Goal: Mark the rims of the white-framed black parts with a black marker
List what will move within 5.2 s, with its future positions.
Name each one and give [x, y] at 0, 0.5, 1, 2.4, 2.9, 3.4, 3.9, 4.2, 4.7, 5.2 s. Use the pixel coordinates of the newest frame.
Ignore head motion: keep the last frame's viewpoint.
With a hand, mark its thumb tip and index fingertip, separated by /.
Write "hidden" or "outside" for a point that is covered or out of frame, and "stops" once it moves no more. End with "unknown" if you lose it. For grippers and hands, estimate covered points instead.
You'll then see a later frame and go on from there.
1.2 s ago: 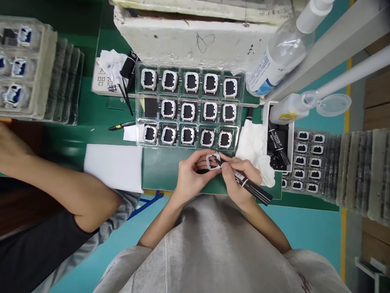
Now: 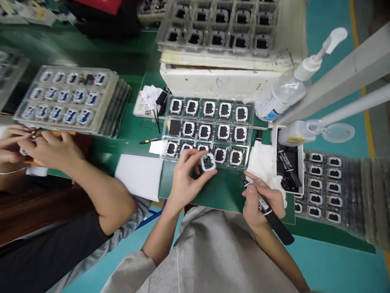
black marker: [268, 212] [265, 210] [264, 211] [259, 202] [250, 204] [250, 202] [245, 205] [250, 198] stops
white-framed black part: [208, 162] [172, 128] hidden [173, 128] stops
white-framed black part: [189, 129] [189, 129] [185, 125] [223, 175] stops
left hand: [214, 168]/[208, 151] [174, 128]/[171, 117] [181, 124]/[182, 123] [229, 184]/[224, 165] [227, 184]/[224, 171] stops
right hand: [247, 185]/[253, 190] [245, 185]/[251, 191] [242, 185]/[249, 189] [237, 182]/[241, 186] [230, 179]/[230, 184] [231, 179]/[230, 183] [228, 179]/[228, 186] [231, 177]/[231, 183] stops

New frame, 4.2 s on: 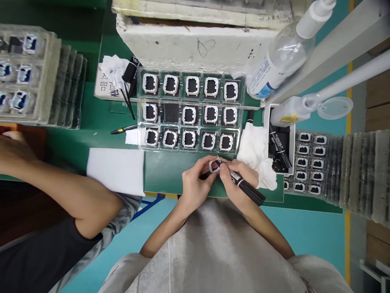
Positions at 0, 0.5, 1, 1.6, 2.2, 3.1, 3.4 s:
black marker: [244, 185] [243, 185] [243, 185] [243, 190] [244, 190] [247, 187] [250, 190]

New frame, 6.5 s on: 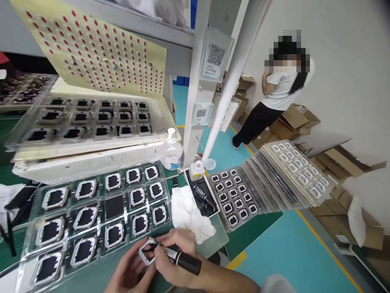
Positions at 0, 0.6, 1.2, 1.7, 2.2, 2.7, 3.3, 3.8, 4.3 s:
black marker: [178, 258] [179, 253] [178, 254] [176, 259] [175, 258] [177, 252] [179, 249] stops
right hand: [160, 248]/[163, 249] [157, 240]/[156, 247] [156, 241]/[156, 247] [156, 242]/[154, 250] [154, 242]/[153, 250] [154, 241]/[155, 248] [156, 238]/[157, 245] stops

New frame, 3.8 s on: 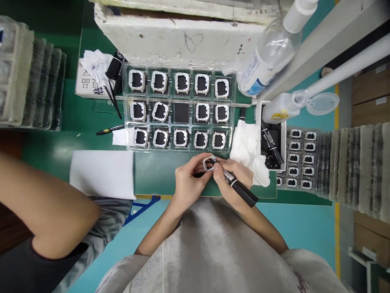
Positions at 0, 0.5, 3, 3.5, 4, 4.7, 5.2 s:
white-framed black part: [209, 163] [209, 162] hidden hidden [180, 111] stops
white-framed black part: [202, 112] [202, 112] [205, 108] [199, 124] [214, 162] stops
left hand: [214, 169]/[211, 156] [217, 170]/[211, 154] [200, 108]/[202, 106] [203, 137]/[207, 112] [221, 174]/[219, 150] [216, 171]/[212, 156] [215, 169]/[214, 156]

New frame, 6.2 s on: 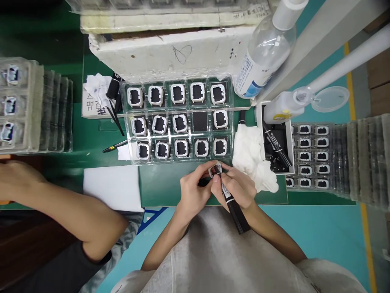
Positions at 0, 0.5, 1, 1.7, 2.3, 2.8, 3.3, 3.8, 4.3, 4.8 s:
black marker: [232, 205] [238, 201] [242, 197] [247, 196] [254, 205] [248, 206] [259, 213] stops
white-framed black part: [215, 170] [214, 169] [214, 170] [214, 169] [215, 168] [214, 170] [203, 133] [202, 129] [201, 126] [200, 123]
white-framed black part: [221, 119] [221, 119] [221, 119] [221, 119] [221, 119] [221, 119] [221, 119] [221, 119] [213, 127] [205, 168]
left hand: [216, 175]/[216, 164] [217, 175]/[215, 163] [217, 175]/[215, 163] [221, 178]/[215, 159] [221, 178]/[217, 159] [220, 177]/[214, 156] [207, 142]/[201, 118] [216, 125]/[215, 118] [214, 134]/[212, 138] [212, 177]/[206, 156]
right hand: [217, 175]/[217, 183] [217, 173]/[217, 180] [220, 171]/[220, 179] [223, 173]/[224, 179] [227, 179]/[229, 184] [222, 178]/[225, 183] [235, 184]/[239, 190] [233, 185]/[238, 192] [237, 183]/[241, 191] [234, 183]/[239, 189]

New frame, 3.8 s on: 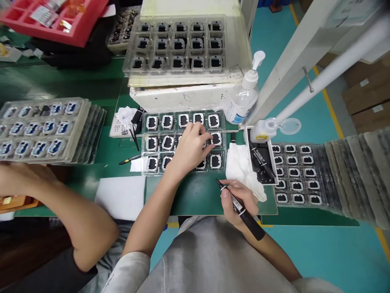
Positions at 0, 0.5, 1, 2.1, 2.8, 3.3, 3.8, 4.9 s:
black marker: [243, 212] [244, 211] [244, 212] [234, 203] [234, 203] [233, 204] [226, 206] [239, 199]
white-framed black part: [216, 138] [208, 145] [202, 176] [211, 180] stops
left hand: [211, 143]/[210, 138] [208, 150]/[207, 152] [206, 184]/[202, 167] [213, 186]/[211, 174] [211, 185]/[211, 174] [211, 186]/[212, 175] [210, 185]/[209, 174] [212, 186]/[210, 172]
right hand: [223, 190]/[226, 194] [226, 188]/[229, 194] [225, 189]/[228, 192] [215, 183]/[214, 186] [216, 182]/[215, 185] [216, 181]/[214, 187] [211, 183]/[209, 189] [216, 182]/[217, 186]

